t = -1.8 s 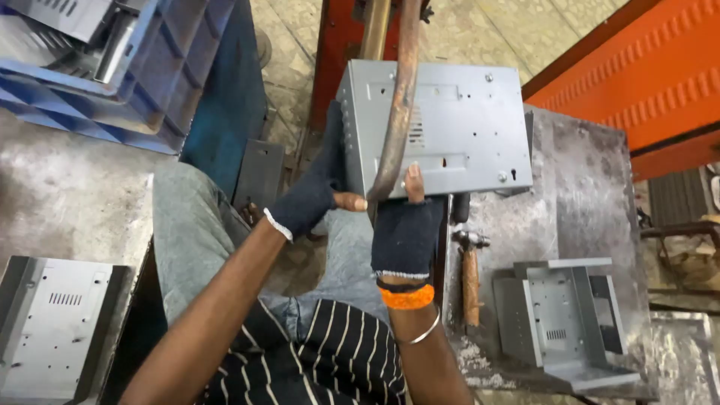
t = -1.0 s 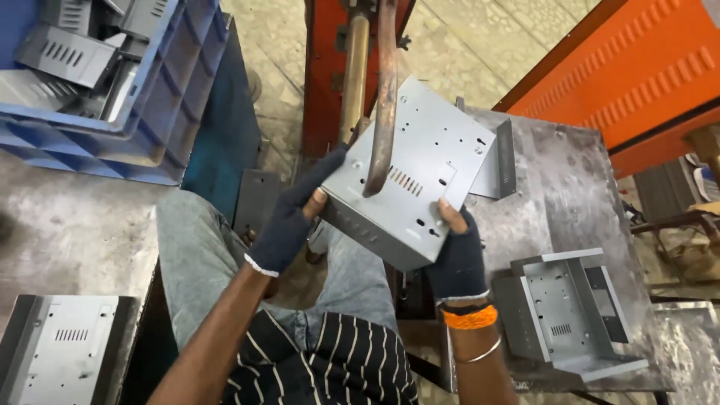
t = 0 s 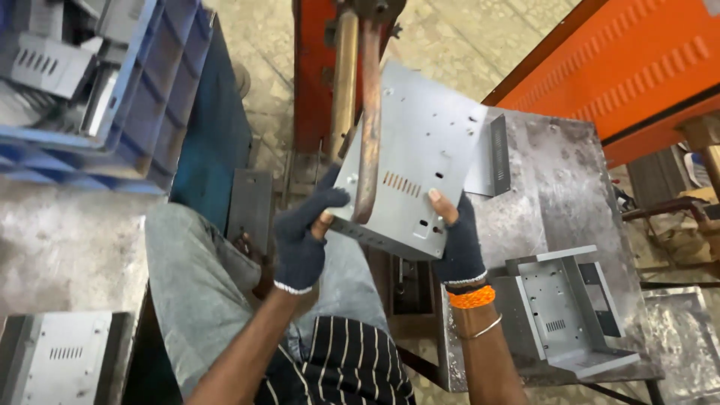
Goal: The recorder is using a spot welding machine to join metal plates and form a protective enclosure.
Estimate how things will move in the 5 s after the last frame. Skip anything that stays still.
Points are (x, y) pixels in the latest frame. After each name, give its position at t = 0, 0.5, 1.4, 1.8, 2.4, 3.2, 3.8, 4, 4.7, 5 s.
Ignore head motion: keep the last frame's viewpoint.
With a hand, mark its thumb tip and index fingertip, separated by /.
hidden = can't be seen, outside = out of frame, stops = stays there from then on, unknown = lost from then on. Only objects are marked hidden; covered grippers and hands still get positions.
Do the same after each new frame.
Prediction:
grey metal enclosure with vented side: (411, 161) (387, 123) (382, 137) (370, 138) (377, 139) (429, 178) (429, 180) (431, 180) (436, 217) (384, 271)
left hand: (334, 202)/(347, 195) (364, 198)/(360, 184) (325, 215)/(328, 211) (314, 211)/(305, 198) (306, 191)/(304, 175) (360, 207)/(343, 137) (363, 208)/(347, 141) (366, 205)/(351, 147) (277, 202)/(315, 182) (302, 262)/(319, 266)
right hand: (435, 200)/(428, 180) (428, 134)/(422, 120) (426, 154)/(412, 146) (412, 159)/(417, 139) (423, 178)/(412, 165) (388, 172)/(401, 195) (407, 184)/(407, 187) (401, 178)/(405, 193) (395, 214)/(408, 238) (453, 248)/(446, 263)

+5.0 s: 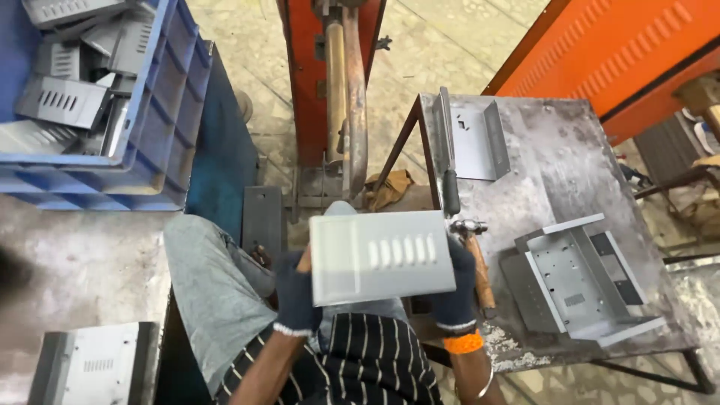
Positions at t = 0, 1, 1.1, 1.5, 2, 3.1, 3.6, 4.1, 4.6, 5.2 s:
grey metal enclosure with vented side: (382, 256) (422, 228) (421, 228) (361, 243) (314, 126) (292, 71) (285, 84) (314, 140) (615, 248) (631, 261)
ball-peen hammer with wooden handle: (478, 264) (390, 306) (393, 301) (459, 252) (480, 268) stops
left hand: (306, 257)/(323, 259) (347, 218)/(350, 233) (344, 219)/(350, 233) (311, 208)/(313, 247) (327, 159)/(321, 156) (329, 165)/(326, 163) (340, 144)/(333, 143) (341, 169)/(326, 174) (561, 298)/(577, 275) (510, 253)/(513, 240)
right hand: (445, 226)/(438, 241) (364, 294)/(372, 293) (378, 285)/(383, 290) (448, 238)/(458, 232) (363, 187)/(384, 136) (358, 197)/(375, 147) (390, 151)/(364, 141) (410, 173)/(395, 157) (642, 272)/(595, 283) (537, 254)/(563, 247)

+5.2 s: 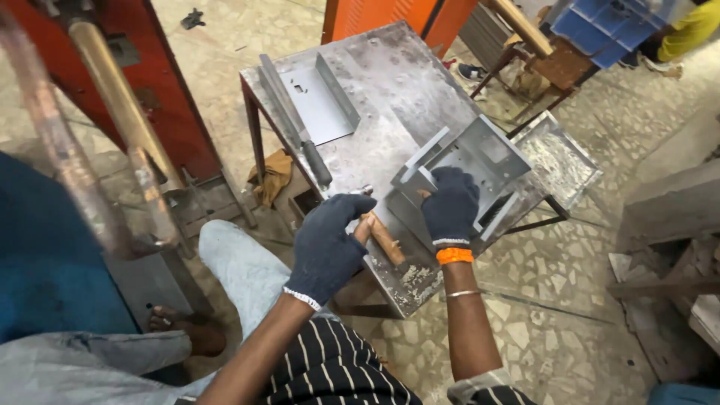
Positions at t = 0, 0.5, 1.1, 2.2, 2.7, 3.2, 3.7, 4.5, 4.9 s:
grey metal enclosure with vented side: (464, 186) (362, 227) stops
grey perforated metal chassis: outside outside outside outside outside (253, 74) (170, 205) (192, 185) (155, 145)
small louvered metal plate: outside outside outside outside outside (167, 286) (96, 275) (158, 241) (140, 203)
left hand: (375, 218)/(372, 203) (213, 242)/(208, 234) outside outside outside (51, 289)/(75, 267) (136, 269)/(119, 250) (127, 249)/(156, 223) (203, 242)/(102, 196)
right hand: (417, 191)/(434, 175) (229, 258)/(227, 249) outside (94, 312)/(93, 280) outside (278, 98)/(286, 87) (235, 208)/(241, 201) (243, 230)/(252, 204) (239, 171)/(239, 146)

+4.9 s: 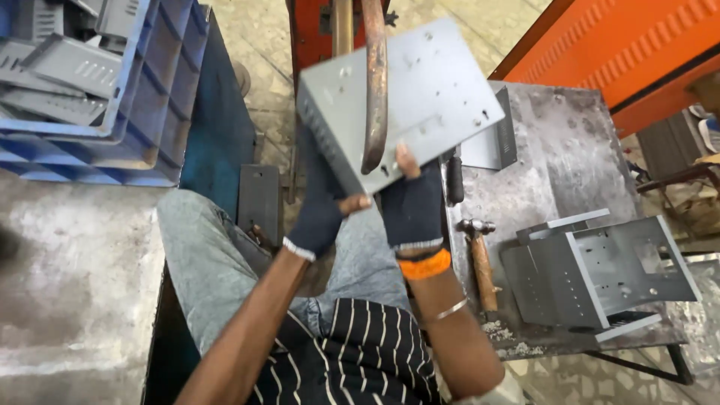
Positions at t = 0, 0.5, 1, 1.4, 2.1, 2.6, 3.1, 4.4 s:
grey perforated metal chassis: (403, 107) (393, 92) (399, 97) (404, 114) (375, 112) (363, 94) (392, 111) (413, 127)
small louvered metal plate: (326, 141) (323, 126) (324, 130) (332, 148) (331, 178) (310, 162) (350, 181) (390, 208)
left hand: (371, 198)/(319, 123) (369, 191)/(305, 119) (367, 189)/(318, 123) (337, 208)/(317, 136) (286, 114)/(291, 91) (260, 93)/(279, 85) (304, 120)/(314, 96) (347, 170)/(364, 160)
right hand: (412, 155)/(418, 134) (398, 137)/(404, 124) (387, 152)/(385, 136) (400, 153)/(405, 137) (408, 133)/(411, 118) (385, 135)/(391, 115) (429, 147)/(429, 131) (448, 152)/(435, 156)

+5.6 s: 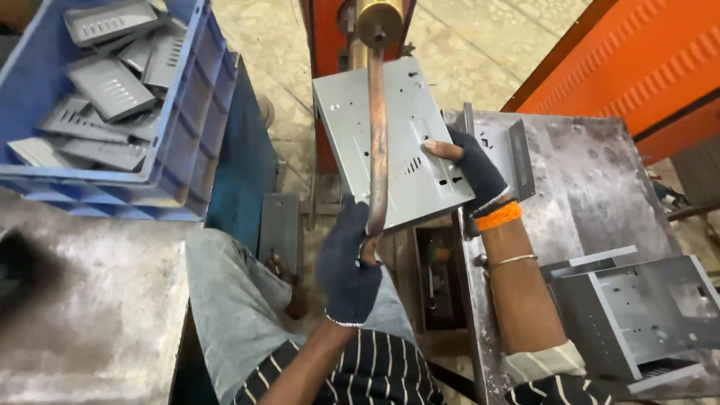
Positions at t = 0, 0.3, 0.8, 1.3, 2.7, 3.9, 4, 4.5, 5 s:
grey perforated metal chassis: (391, 144) (396, 135) (377, 149) (366, 137) (369, 231) (377, 201) (367, 196) (386, 186) (424, 204)
small louvered metal plate: (414, 219) (401, 220) (370, 231) (344, 218) (342, 258) (340, 233) (330, 229) (332, 212) (351, 201)
ball-peen hammer with wooden handle: (481, 263) (481, 263) (481, 263) (481, 263) (448, 292) (488, 320) (487, 298) (499, 301) (499, 301)
left hand: (374, 232)/(366, 209) (350, 219)/(343, 200) (317, 220)/(313, 198) (294, 200)/(292, 188) (343, 204)/(329, 233) (327, 231)/(319, 232) (319, 225)/(307, 232) (322, 201)/(297, 175) (368, 211)/(344, 149)
right hand: (432, 145)/(427, 129) (443, 145)/(436, 136) (415, 166)/(419, 153) (407, 160)/(416, 145) (420, 270)/(428, 265) (454, 316)/(464, 298) (458, 293)/(470, 277) (472, 209)/(482, 187) (407, 174)/(422, 206)

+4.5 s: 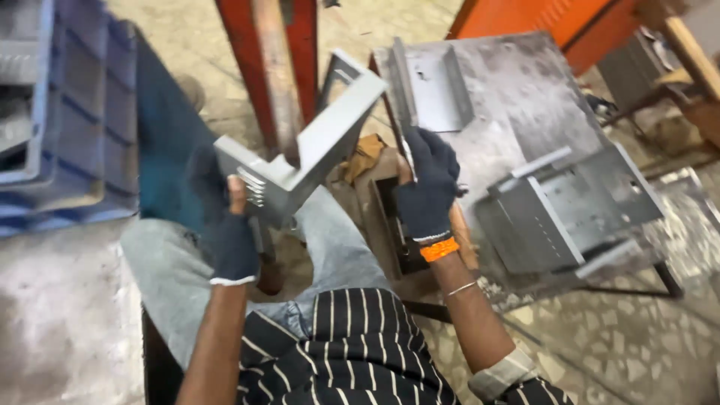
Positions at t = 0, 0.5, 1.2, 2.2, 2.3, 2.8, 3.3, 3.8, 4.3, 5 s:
grey perforated metal chassis: (306, 146) (346, 156) (361, 138) (352, 124) (352, 132) (371, 142) (298, 247) (199, 166) (197, 155) (203, 154)
small louvered metal plate: (253, 186) (267, 169) (281, 165) (276, 157) (275, 169) (296, 175) (298, 247) (306, 165) (307, 156) (313, 152)
left hand: (238, 175)/(203, 153) (285, 175)/(246, 113) (295, 174)/(263, 105) (286, 161)/(272, 105) (248, 161)/(269, 115) (253, 155)/(287, 136) (208, 230)/(215, 232) (256, 147)/(244, 156) (255, 157)/(250, 154) (261, 162)/(258, 160)
right hand: (399, 153)/(404, 127) (322, 128)/(347, 159) (333, 135)/(348, 149) (322, 115)/(337, 130) (322, 129)/(337, 143) (336, 130)/(357, 152) (358, 216)/(360, 232) (312, 175)/(323, 110) (297, 177)/(304, 110) (303, 183)/(304, 119)

